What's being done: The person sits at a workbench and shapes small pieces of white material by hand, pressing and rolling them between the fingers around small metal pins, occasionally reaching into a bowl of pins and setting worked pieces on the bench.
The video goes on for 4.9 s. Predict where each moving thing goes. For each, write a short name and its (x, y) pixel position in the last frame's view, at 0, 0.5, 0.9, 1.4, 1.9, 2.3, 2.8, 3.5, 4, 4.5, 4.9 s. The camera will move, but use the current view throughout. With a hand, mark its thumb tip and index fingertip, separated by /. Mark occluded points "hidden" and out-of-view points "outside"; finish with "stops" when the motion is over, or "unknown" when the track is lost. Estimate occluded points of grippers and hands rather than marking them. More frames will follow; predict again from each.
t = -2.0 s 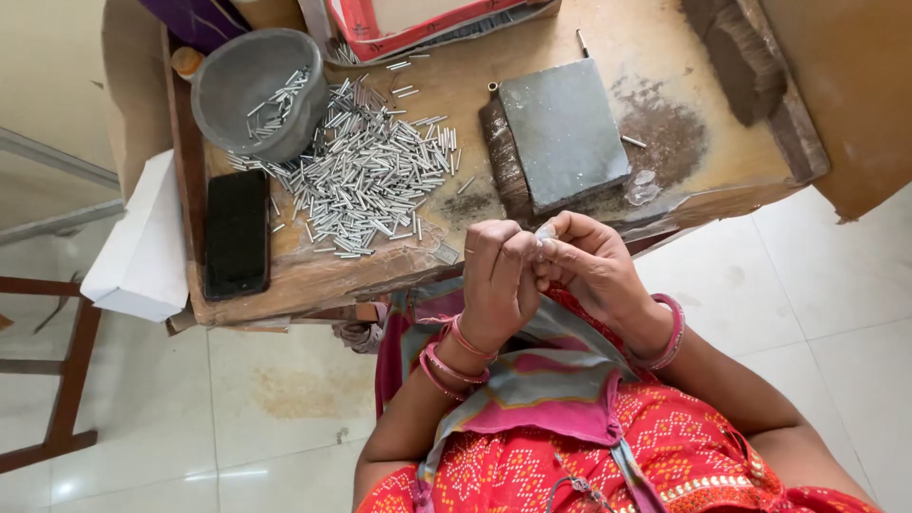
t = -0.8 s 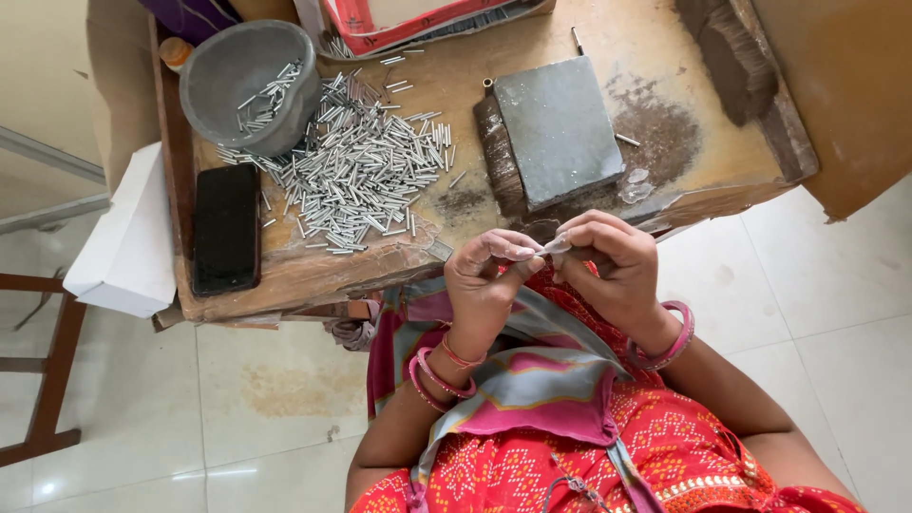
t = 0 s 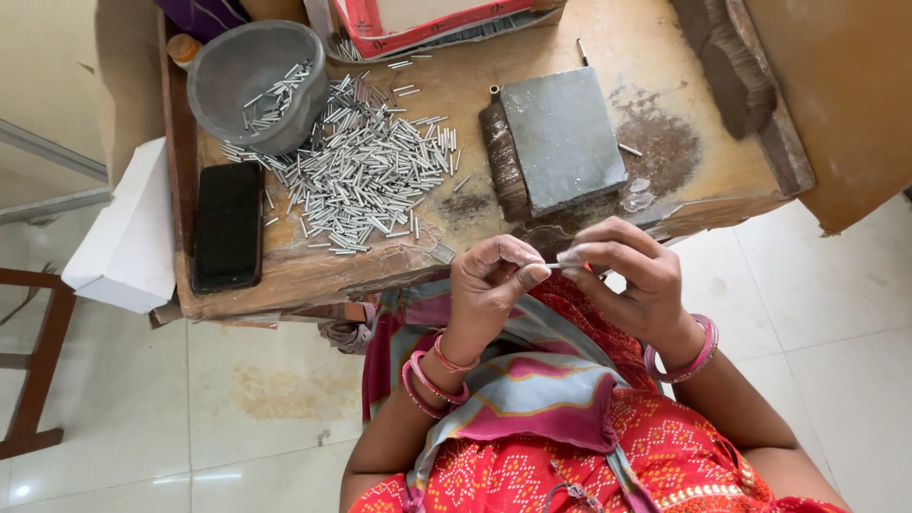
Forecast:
small silver pin: (630, 150) (630, 150) (630, 150) (630, 150) (625, 144) (637, 113) stops
small wrapped silver pin: (553, 265) (551, 263) (552, 261) (589, 187) (639, 103) stops
left hand: (542, 270)/(532, 264) (543, 270)/(528, 264) (545, 262)/(528, 264) (543, 236)/(535, 236) (516, 222)/(490, 177) (504, 228)/(484, 166) (484, 212)/(492, 190) (493, 201)/(490, 177) (478, 204)/(472, 192) (530, 271)/(536, 240) (528, 257)/(520, 256)
right hand: (572, 268)/(574, 252) (566, 263)/(571, 253) (559, 264)/(568, 257) (608, 190)/(605, 190) (635, 148)/(643, 143) (589, 155)/(589, 149) (517, 206)/(511, 192) (536, 238)/(540, 226) (533, 263)/(532, 251) (552, 261)/(549, 256) (540, 269)/(545, 238)

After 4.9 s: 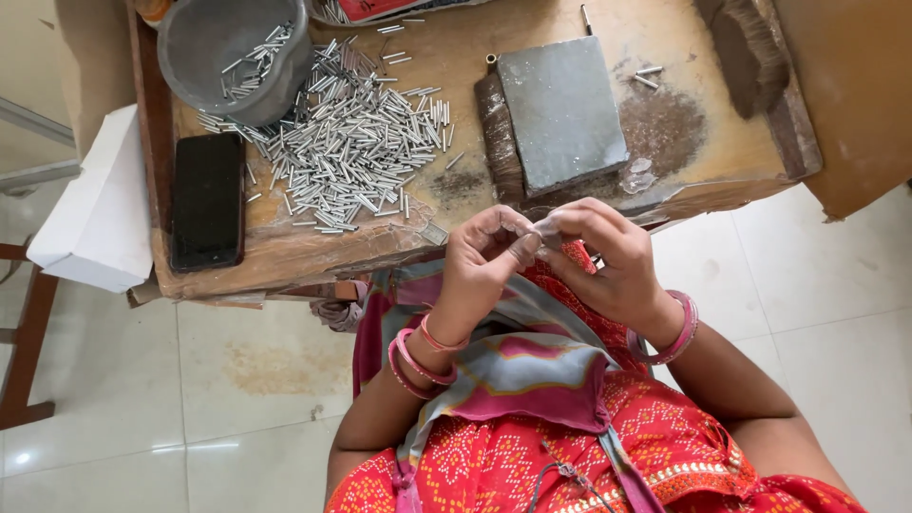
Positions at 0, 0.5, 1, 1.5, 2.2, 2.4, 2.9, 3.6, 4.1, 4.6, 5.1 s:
small wrapped silver pin: hidden hidden (540, 215) (560, 229) (567, 244) (566, 245) (563, 236) (567, 239) (569, 241) (569, 245) (565, 249)
left hand: (533, 236)/(525, 235) (468, 170)/(465, 154) (525, 219)/(534, 206) (545, 236)/(551, 222) (553, 254)/(535, 246) (553, 252)/(536, 247) (553, 248)/(538, 245) (555, 242)/(541, 239) (551, 243)/(543, 243) stops
right hand: (546, 249)/(553, 216) (560, 225)/(566, 219) (555, 221)/(561, 217) (578, 221)/(570, 218) (585, 246)/(586, 241) (583, 248)/(582, 242) (574, 242)/(575, 234) (577, 241)/(582, 227) (581, 246)/(594, 236) (576, 248)/(590, 242) (575, 249)/(587, 245)

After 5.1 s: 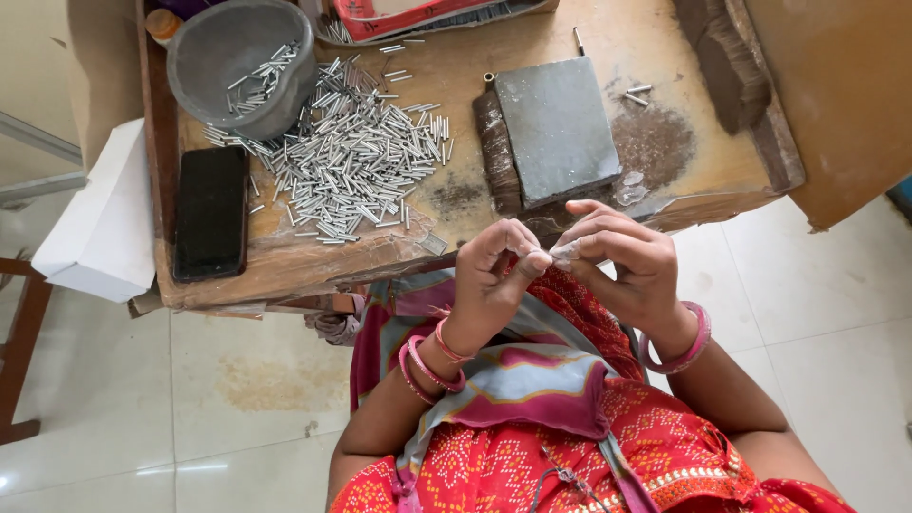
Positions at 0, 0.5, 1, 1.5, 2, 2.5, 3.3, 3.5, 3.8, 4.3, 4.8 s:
small wrapped silver pin: (551, 256) (575, 204) (666, 111) stops
left hand: (544, 254)/(526, 256) (549, 242)/(540, 215) (497, 223)/(473, 164) (488, 213)/(498, 181) (504, 204)/(503, 186) (478, 194)/(470, 181) (540, 260)/(546, 243) (538, 249)/(532, 246) (528, 252)/(524, 255) (406, 212)/(391, 206) (515, 229)/(523, 218)
right hand: (562, 256)/(573, 253) (592, 209)/(595, 200) (573, 169)/(575, 166) (518, 208)/(512, 186) (517, 200)/(519, 183) (537, 250)/(535, 234) (559, 254)/(552, 250) (549, 261)/(544, 245) (549, 262)/(553, 249) (564, 231)/(570, 220) (553, 231)/(554, 228)

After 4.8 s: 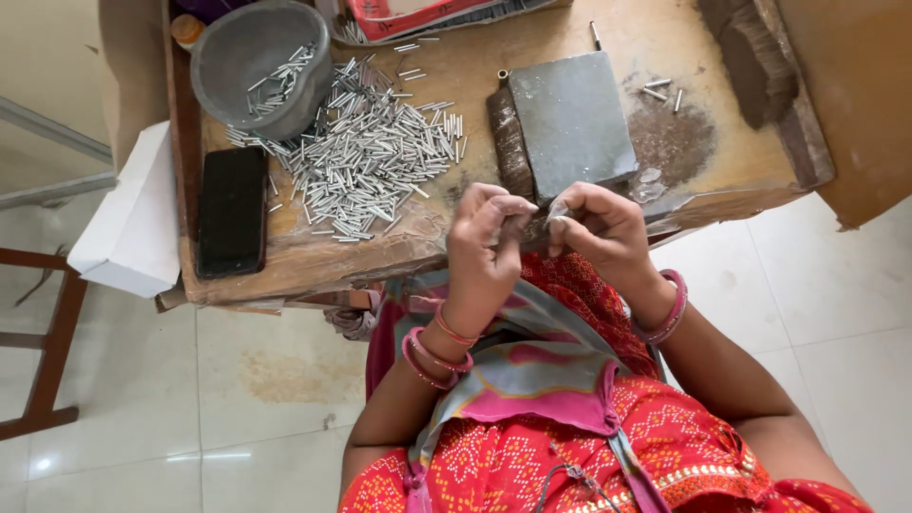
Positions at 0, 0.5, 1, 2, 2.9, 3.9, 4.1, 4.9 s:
small wrapped silver pin: (533, 209) (555, 232) (563, 241) (564, 244) (559, 242) (732, 113) stops
left hand: (520, 218)/(527, 207) (542, 239)/(550, 227) (553, 251)/(547, 246) (555, 254)/(541, 246) (548, 240)/(540, 244) (512, 226)/(488, 166) (505, 210)/(493, 161) (510, 187)/(502, 168)
right hand: (558, 221)/(559, 218) (569, 230)/(562, 223) (585, 250)/(586, 246) (582, 253)/(585, 234) (565, 245)/(574, 240) (533, 184)/(529, 173) (524, 190)/(518, 171) (551, 214)/(551, 196)

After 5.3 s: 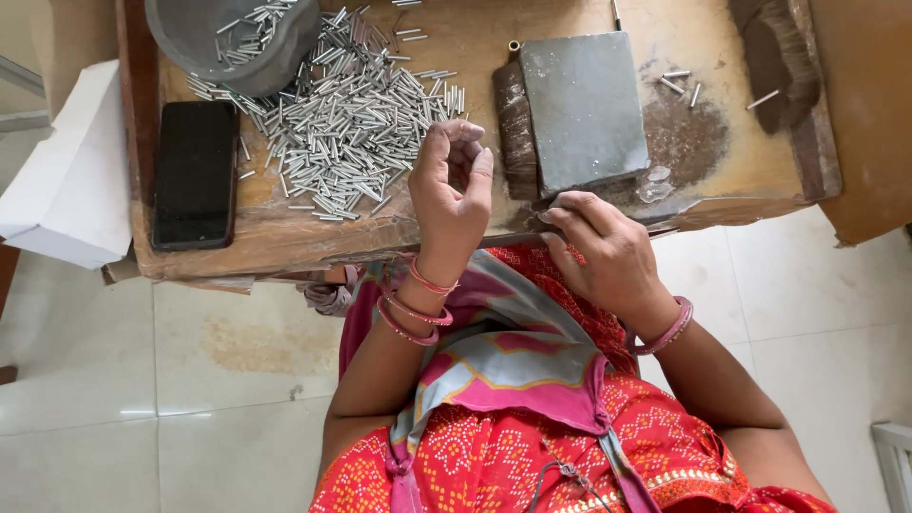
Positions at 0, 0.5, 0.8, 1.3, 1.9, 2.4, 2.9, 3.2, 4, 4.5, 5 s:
small wrapped silver pin: hidden hidden hidden hidden hidden (582, 215) (583, 239) (588, 230) (586, 237) (585, 237) (598, 237)
left hand: (488, 152)/(479, 136) (518, 208)/(534, 188) (558, 249)/(560, 238) (541, 226)/(541, 233) (437, 184)/(447, 166) (562, 218)/(569, 206) (560, 244)/(572, 224) (563, 240)/(562, 235) (565, 241)/(550, 236) stops
right hand: (549, 235)/(550, 213) (558, 221)/(564, 211) (572, 248)/(562, 246) (561, 239)/(566, 231) (577, 215)/(586, 207) (590, 204)/(578, 207) (594, 243)/(579, 222) (601, 239)/(603, 234) (599, 242)/(603, 233) (595, 242)/(596, 229) (585, 246)/(596, 216)

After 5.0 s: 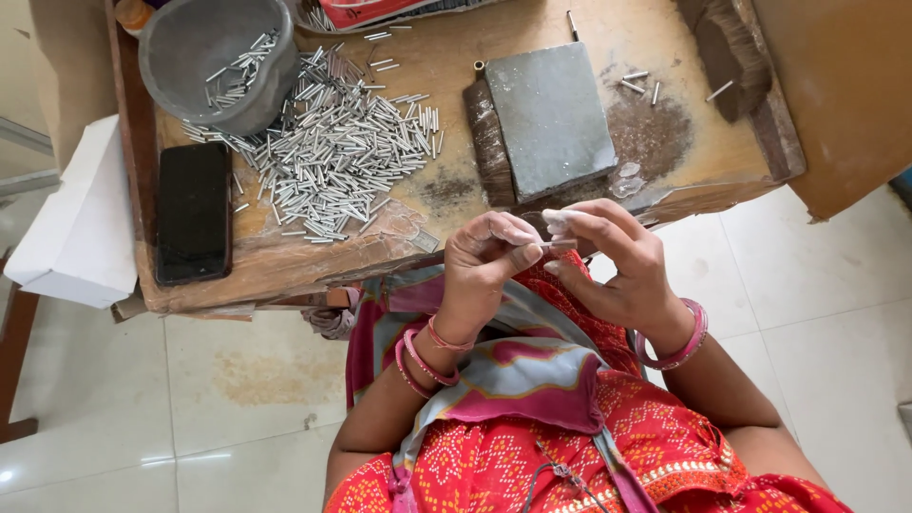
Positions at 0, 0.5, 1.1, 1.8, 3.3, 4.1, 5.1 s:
small wrapped silver pin: (557, 245) (547, 252) (546, 250) (560, 210) (613, 108) stops
left hand: (538, 251)/(524, 246) (535, 248)/(531, 254) (541, 249)/(534, 256) (545, 233)/(536, 236) (496, 229)/(469, 163) (490, 190)/(490, 179) (518, 234)/(518, 241)
right hand: (552, 255)/(559, 226) (564, 254)/(570, 244) (558, 248)/(569, 237) (580, 209)/(577, 199) (508, 184)/(502, 171) (508, 187)/(509, 167) (537, 238)/(540, 227)

